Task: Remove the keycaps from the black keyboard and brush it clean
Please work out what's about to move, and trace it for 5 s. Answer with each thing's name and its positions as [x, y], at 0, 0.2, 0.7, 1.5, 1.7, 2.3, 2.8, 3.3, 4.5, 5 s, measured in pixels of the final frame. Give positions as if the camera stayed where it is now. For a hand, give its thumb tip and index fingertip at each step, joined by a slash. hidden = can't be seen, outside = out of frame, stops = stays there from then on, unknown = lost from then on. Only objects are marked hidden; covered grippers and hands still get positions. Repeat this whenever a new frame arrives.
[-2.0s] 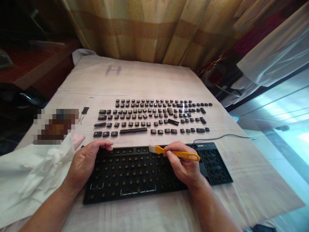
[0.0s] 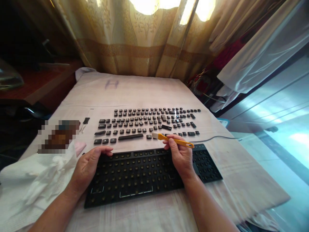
small yellow cleaning brush: [173, 140] [172, 140] [171, 141] [171, 144] [171, 144] [172, 148] [165, 153] stops
right hand: [169, 138]/[167, 137] [169, 137]/[165, 137] [167, 139]/[164, 139] [169, 141]/[164, 143] [168, 141]/[164, 143] [168, 144]/[165, 146] [159, 152]/[156, 154] [159, 151]/[154, 150] [157, 154]/[152, 154] [158, 153]/[153, 153]

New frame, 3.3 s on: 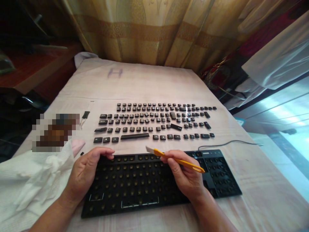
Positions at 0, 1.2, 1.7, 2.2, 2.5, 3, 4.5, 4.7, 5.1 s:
small yellow cleaning brush: [175, 160] [173, 163] [174, 162] [170, 163] [174, 163] [171, 163] [170, 163] [169, 164] [171, 163]
right hand: [168, 159]/[163, 157] [166, 161]/[161, 161] stops

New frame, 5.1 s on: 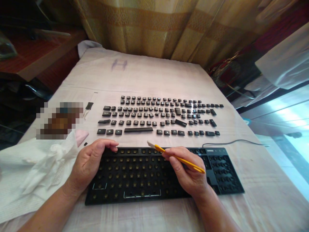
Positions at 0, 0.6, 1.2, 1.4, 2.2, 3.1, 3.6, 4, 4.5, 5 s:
small yellow cleaning brush: [175, 157] [177, 159] [173, 158] [174, 158] [172, 158] [173, 159] [172, 159] [175, 158] [167, 161] [168, 162]
right hand: [170, 157]/[164, 155] [171, 157]/[165, 156] [168, 159]/[162, 157] [169, 158]/[163, 156] [167, 158]/[161, 157] [167, 158]/[161, 157] [166, 158]/[161, 157] [169, 157]/[164, 154] [162, 162]/[156, 160] [163, 161]/[158, 160]

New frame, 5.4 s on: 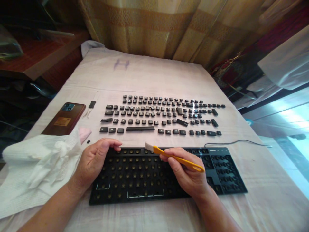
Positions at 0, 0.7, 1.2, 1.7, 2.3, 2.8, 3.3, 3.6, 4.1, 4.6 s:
small yellow cleaning brush: [174, 158] [168, 162] [176, 159] [172, 157] [183, 154] [196, 155] [198, 156] [187, 156] [191, 153] [190, 151]
right hand: [168, 158]/[163, 155] [165, 161]/[158, 160] [171, 157]/[165, 157] [168, 156]/[160, 156] [178, 153]/[171, 153] [187, 152]/[180, 152] [189, 154]/[183, 154] [181, 155]/[175, 157] [186, 151]/[180, 151] [183, 149]/[181, 152]

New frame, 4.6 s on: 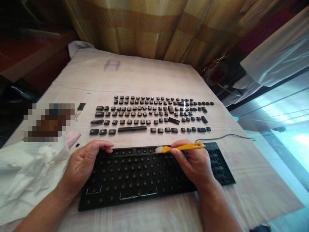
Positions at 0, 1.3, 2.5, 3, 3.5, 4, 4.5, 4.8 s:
small yellow cleaning brush: [180, 148] [160, 160] [161, 159] [162, 160] [161, 160] [160, 162] [163, 161] [172, 158]
right hand: [174, 146]/[172, 149] [157, 158]/[149, 159] [158, 158]/[151, 158] [158, 158]/[151, 158] [157, 159]/[150, 158] [157, 159]/[149, 158] [160, 158]/[153, 158] [165, 156]/[158, 154]

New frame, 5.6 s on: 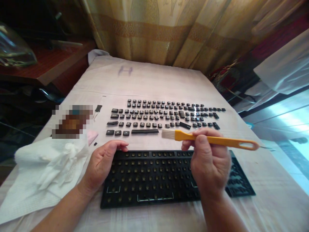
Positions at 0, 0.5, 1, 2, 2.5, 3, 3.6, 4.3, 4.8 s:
small yellow cleaning brush: [210, 140] [179, 153] [168, 161] [168, 159] [167, 157] [171, 156] [168, 157] stops
left hand: [117, 142]/[126, 146] [106, 138]/[118, 143] [107, 137]/[118, 143] [109, 138]/[120, 144] stops
right hand: [195, 138]/[188, 138] [169, 150]/[166, 152] [159, 157]/[157, 160] [159, 155]/[157, 159] [160, 155]/[157, 159] [162, 154]/[159, 157] [161, 155]/[157, 157] [161, 156]/[157, 159] [159, 156]/[156, 158]

